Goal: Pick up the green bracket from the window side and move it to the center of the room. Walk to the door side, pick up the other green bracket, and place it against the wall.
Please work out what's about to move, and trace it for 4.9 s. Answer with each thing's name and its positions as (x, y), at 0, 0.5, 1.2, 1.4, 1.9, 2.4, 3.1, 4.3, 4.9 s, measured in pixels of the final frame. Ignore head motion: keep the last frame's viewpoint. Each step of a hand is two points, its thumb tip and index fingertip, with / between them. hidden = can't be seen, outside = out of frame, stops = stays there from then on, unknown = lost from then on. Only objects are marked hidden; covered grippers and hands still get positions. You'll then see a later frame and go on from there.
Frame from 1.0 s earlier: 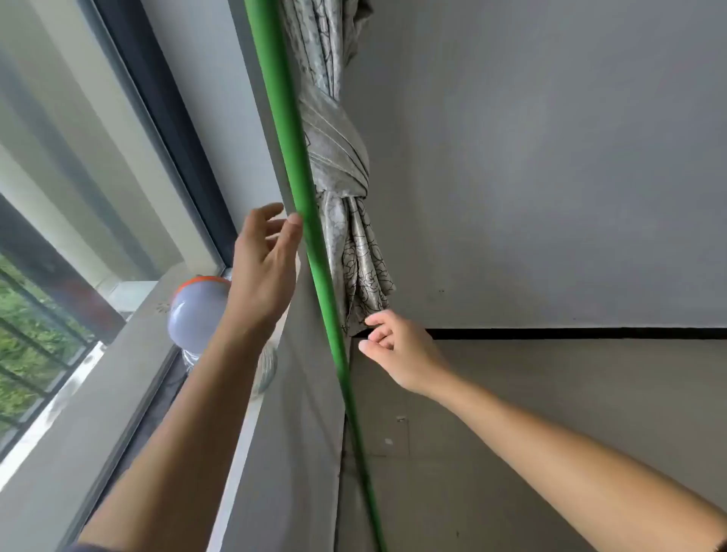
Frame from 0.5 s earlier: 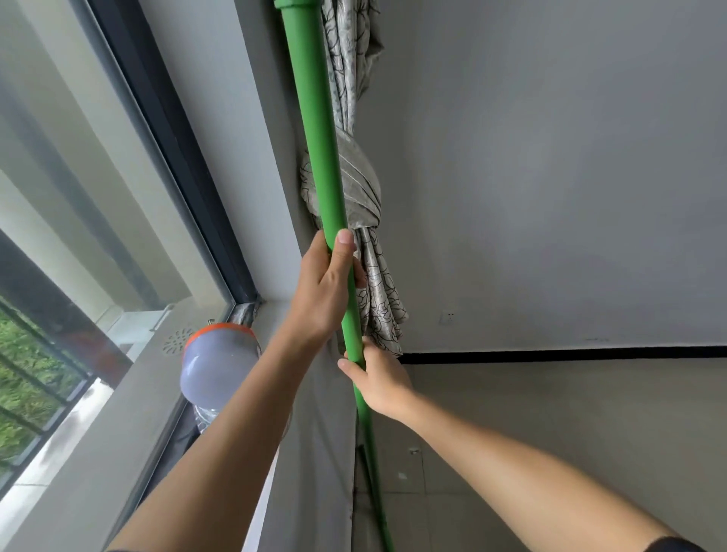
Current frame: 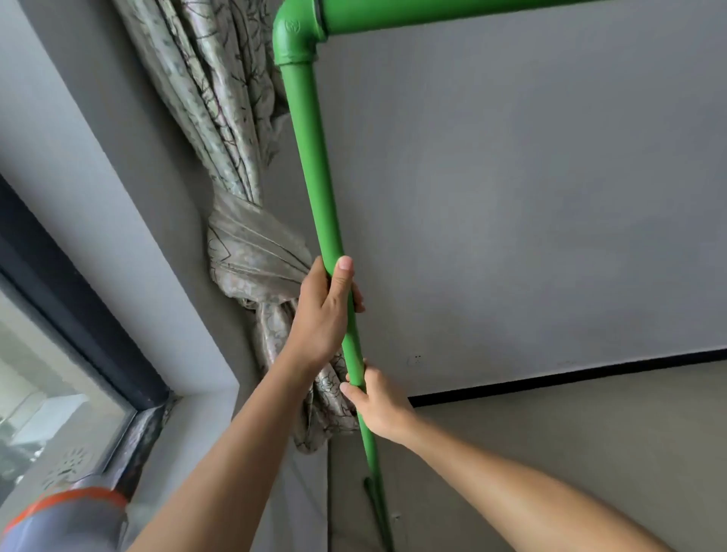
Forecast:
green pipe rack (bracket): (343, 290) (458, 200) outside outside outside outside outside outside outside
left hand: (348, 254)/(351, 276) (473, 184)/(466, 213) outside/(697, 207) outside outside outside outside outside outside
right hand: (342, 381)/(351, 382) (434, 304)/(440, 314) (609, 311)/(613, 318) (678, 319)/(683, 327) outside outside (716, 215)/(716, 214) outside outside

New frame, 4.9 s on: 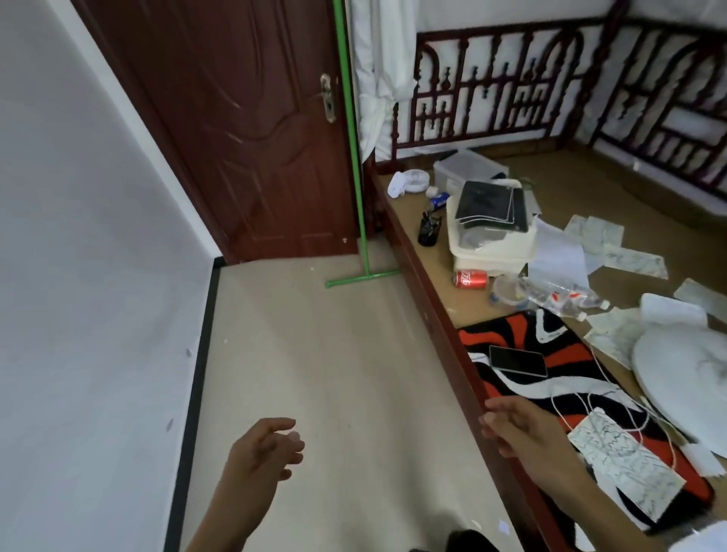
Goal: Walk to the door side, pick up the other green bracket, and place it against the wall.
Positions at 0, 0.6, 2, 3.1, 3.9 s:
green pipe rack (bracket): (352, 137) (352, 137) (293, 89) (140, 97) (97, 119)
left hand: (295, 440)/(299, 431) (321, 236)/(324, 230) (258, 132)/(259, 130) (135, 39)/(127, 40) (101, 52)/(92, 53)
right hand: (488, 418)/(483, 409) (423, 219)/(420, 214) (294, 104)/(303, 111) (172, 123)/(175, 125) (155, 148)/(148, 150)

